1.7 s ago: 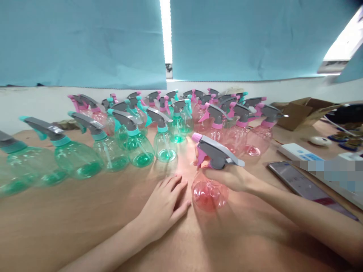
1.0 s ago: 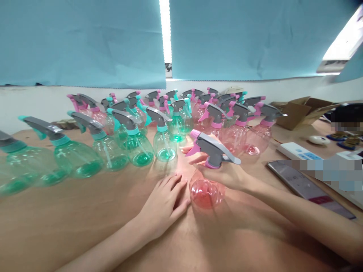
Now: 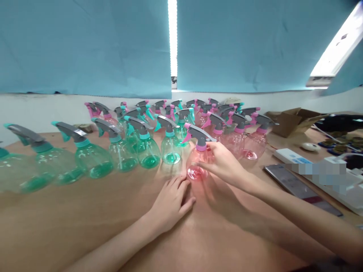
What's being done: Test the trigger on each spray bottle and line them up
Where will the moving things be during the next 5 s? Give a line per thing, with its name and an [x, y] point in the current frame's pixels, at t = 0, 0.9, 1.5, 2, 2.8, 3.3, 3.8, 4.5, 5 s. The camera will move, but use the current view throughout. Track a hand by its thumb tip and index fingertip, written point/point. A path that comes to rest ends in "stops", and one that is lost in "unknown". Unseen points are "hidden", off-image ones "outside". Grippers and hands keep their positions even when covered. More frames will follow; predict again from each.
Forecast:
pink spray bottle with grey trigger head: [199, 154] [193, 141] stops
pink spray bottle with grey trigger head: [217, 135] [217, 135] [216, 138] [222, 145] [237, 179] [233, 166] [229, 158] [227, 159] [226, 160]
left hand: [193, 198]/[193, 184] [192, 198]/[193, 186] [194, 193]/[195, 182] [207, 185]/[205, 171] [236, 216]/[223, 172] [215, 206]/[210, 175] [206, 199]/[203, 179] [203, 196]/[200, 178] [203, 195]/[201, 178]
right hand: [197, 162]/[200, 149] [191, 145]/[198, 130] [217, 141]/[222, 134] [216, 149]/[221, 139] [225, 176]/[217, 152] [222, 160]/[230, 157] [224, 155]/[232, 151] [218, 157]/[210, 148] [217, 161]/[207, 146]

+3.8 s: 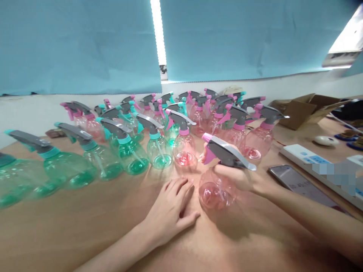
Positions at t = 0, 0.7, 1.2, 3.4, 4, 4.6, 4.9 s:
left hand: [198, 213]/[196, 187] [195, 208]/[193, 185] stops
right hand: [216, 165]/[226, 161] [210, 167]/[200, 154] [210, 170]/[196, 151] [212, 168]/[204, 162] [212, 168]/[200, 158] [215, 169]/[202, 158] [219, 167]/[215, 163]

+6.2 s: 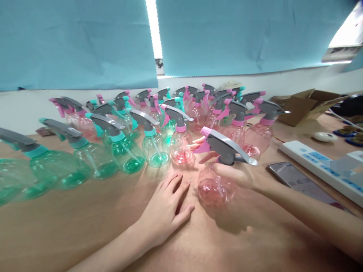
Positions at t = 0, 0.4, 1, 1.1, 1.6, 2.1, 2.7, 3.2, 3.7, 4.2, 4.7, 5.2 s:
right hand: [215, 165]/[193, 143] [213, 164]/[198, 155] [213, 163]/[202, 161] [212, 163]/[210, 166] [216, 167]/[200, 156] [211, 164]/[202, 162] [208, 164]/[197, 159] [207, 165]/[202, 161] [213, 166]/[212, 159] [204, 166]/[195, 157] [203, 165]/[203, 163] [200, 164]/[202, 165]

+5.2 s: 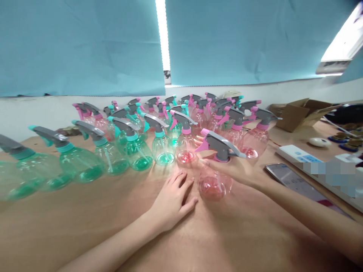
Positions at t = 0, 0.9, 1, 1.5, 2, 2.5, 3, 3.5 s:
pink spray bottle with grey trigger head: [218, 167] [213, 146] [212, 144] [209, 137] [211, 133] stops
pink spray bottle with grey trigger head: [234, 134] [234, 134] [234, 134] [234, 134] [234, 134] [233, 133] [240, 144] [227, 175]
left hand: [196, 199]/[194, 181] [196, 198]/[195, 181] [195, 197]/[195, 181] [195, 196]/[193, 180] [194, 196]/[193, 179] [195, 192]/[196, 182] [201, 196]/[204, 188] [217, 212]/[208, 174]
right hand: [203, 160]/[205, 161] [206, 149]/[214, 144] [205, 146]/[212, 138] [204, 139]/[210, 129] [225, 139]/[227, 132] [229, 135]/[238, 134] [235, 150]/[245, 139] [223, 187]/[232, 176]

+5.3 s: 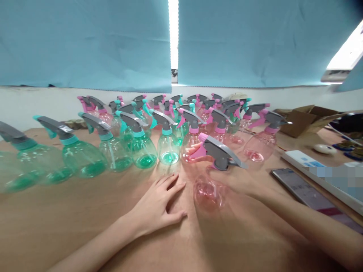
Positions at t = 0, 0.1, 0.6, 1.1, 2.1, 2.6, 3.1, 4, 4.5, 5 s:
left hand: [183, 214]/[186, 184] [184, 214]/[186, 183] [183, 211]/[186, 184] [183, 210]/[187, 184] [182, 209]/[186, 183] [183, 205]/[185, 183] stops
right hand: [210, 171]/[192, 154] [210, 172]/[190, 150] [209, 172]/[191, 146] [210, 173]/[196, 157] [214, 172]/[205, 161] unknown

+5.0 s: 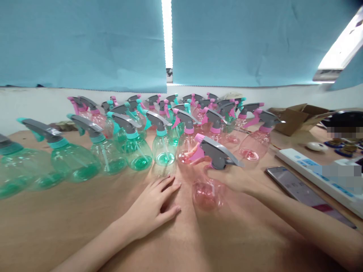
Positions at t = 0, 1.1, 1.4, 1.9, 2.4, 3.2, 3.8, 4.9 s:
right hand: [207, 169]/[193, 156] [206, 173]/[186, 149] [207, 173]/[185, 145] [207, 172]/[184, 148] [207, 172]/[194, 155] [207, 171]/[200, 167] [210, 171]/[207, 170] [208, 170]/[203, 166]

